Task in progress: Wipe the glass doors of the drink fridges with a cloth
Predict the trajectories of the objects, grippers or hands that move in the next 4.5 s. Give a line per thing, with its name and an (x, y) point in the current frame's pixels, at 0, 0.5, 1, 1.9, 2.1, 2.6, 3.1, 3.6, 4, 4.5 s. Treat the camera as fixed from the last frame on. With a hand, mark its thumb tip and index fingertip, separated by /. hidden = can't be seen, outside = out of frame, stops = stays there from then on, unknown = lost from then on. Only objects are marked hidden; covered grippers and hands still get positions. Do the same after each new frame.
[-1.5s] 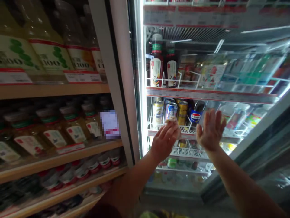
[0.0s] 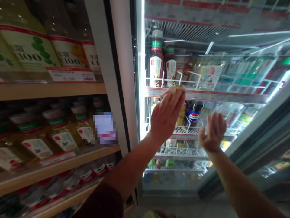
small beige cloth: (175, 92) (163, 83) (158, 87) (171, 106) (179, 112) (179, 116) (174, 123) (176, 122) (173, 101) (194, 86)
left hand: (174, 114)/(187, 99) (168, 106)/(178, 89) (164, 111)/(172, 92) (178, 119)/(186, 107) (186, 125)/(193, 114) (186, 130)/(190, 119) (181, 136)/(185, 126) (182, 135)/(186, 123) (183, 118)/(180, 102) (197, 109)/(206, 92)
right hand: (201, 128)/(209, 117) (201, 128)/(208, 117) (202, 128)/(209, 117) (211, 135)/(209, 125) (213, 137)/(213, 128) (217, 138)/(217, 128) (217, 138)/(218, 128) (216, 138)/(217, 128) (215, 138)/(216, 129) (216, 137)/(219, 129)

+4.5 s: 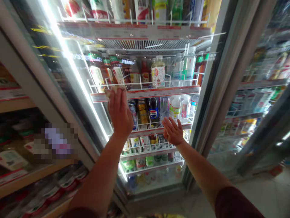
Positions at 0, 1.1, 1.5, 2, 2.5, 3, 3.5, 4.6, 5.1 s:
small beige cloth: (114, 90) (133, 132) (107, 121) (104, 109) (113, 98) (109, 90) (118, 93) (150, 123) (131, 115)
left hand: (129, 108)/(127, 93) (134, 142)/(138, 133) (119, 134)/(116, 123) (119, 122)/(113, 110) (128, 113)/(123, 99) (124, 108)/(119, 92) (131, 111)/(130, 96) (144, 133)/(154, 125) (134, 128)/(139, 117)

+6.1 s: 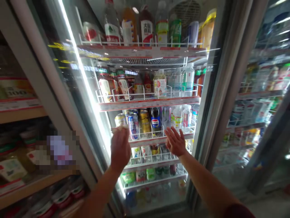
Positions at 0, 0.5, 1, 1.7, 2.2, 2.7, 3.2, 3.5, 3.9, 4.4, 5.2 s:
small beige cloth: (119, 129) (115, 126) (125, 117) (145, 124) (151, 116) (155, 113) (161, 118) (152, 90) (125, 70) (109, 103) (142, 152)
left hand: (127, 143)/(129, 132) (127, 139)/(127, 129) (133, 132)/(135, 120) (141, 137)/(152, 129) (145, 128)/(159, 120) (147, 126)/(162, 119) (152, 128)/(166, 122) (153, 110)/(161, 99) (135, 93)/(138, 75) (124, 120)/(124, 106) (137, 163)/(149, 155)

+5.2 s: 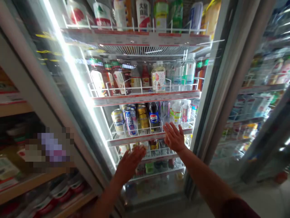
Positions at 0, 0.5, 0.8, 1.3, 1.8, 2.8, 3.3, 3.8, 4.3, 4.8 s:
small beige cloth: (140, 148) (133, 156) (101, 133) (123, 124) (114, 115) (154, 130) (188, 122) (167, 112) (157, 112) (167, 109)
left hand: (135, 159)/(146, 151) (134, 164)/(137, 155) (116, 143)/(110, 135) (133, 138)/(130, 127) (127, 129)/(123, 116) (162, 153)/(155, 134) (137, 143)/(136, 135) stops
right hand: (167, 135)/(163, 126) (167, 135)/(163, 126) (166, 135)/(164, 126) (167, 135)/(163, 126) (166, 135)/(162, 126) (164, 137)/(164, 128) (187, 130)/(192, 120) (170, 122)/(170, 112) (164, 121)/(162, 112) (169, 118)/(168, 109)

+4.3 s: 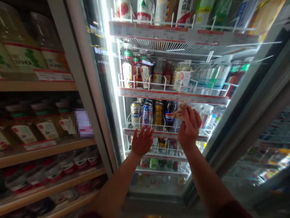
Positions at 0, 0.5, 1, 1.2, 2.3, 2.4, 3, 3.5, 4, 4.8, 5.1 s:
small beige cloth: (179, 111) (190, 110) (188, 121) (175, 138) (158, 142) (174, 123) (203, 116) (193, 117) (191, 104) (177, 132) (186, 136)
right hand: (184, 122)/(186, 112) (190, 120)/(193, 110) (190, 131)/(190, 121) (178, 145)/(178, 137) (164, 146)/(158, 139) (178, 131)/(177, 124) (201, 125)/(205, 117) (191, 126)/(196, 118) (190, 115)/(193, 105) (180, 140)/(178, 133) (187, 143)/(189, 135)

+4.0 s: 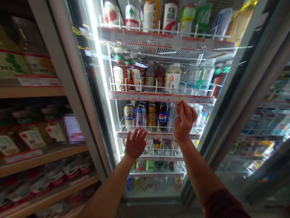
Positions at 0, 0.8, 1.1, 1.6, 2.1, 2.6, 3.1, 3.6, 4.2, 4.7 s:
small beige cloth: (179, 105) (169, 132) (178, 135) (177, 137) (180, 129) (172, 123) (161, 125) (170, 136) (169, 148) (164, 144)
right hand: (179, 115)/(181, 106) (173, 139)/(170, 133) (180, 142)/(181, 134) (179, 144)/(178, 137) (181, 137)/(182, 129) (173, 132)/(173, 124) (166, 132)/(163, 125) (174, 141)/(173, 134) (174, 152)/(168, 146) (168, 148)/(162, 143)

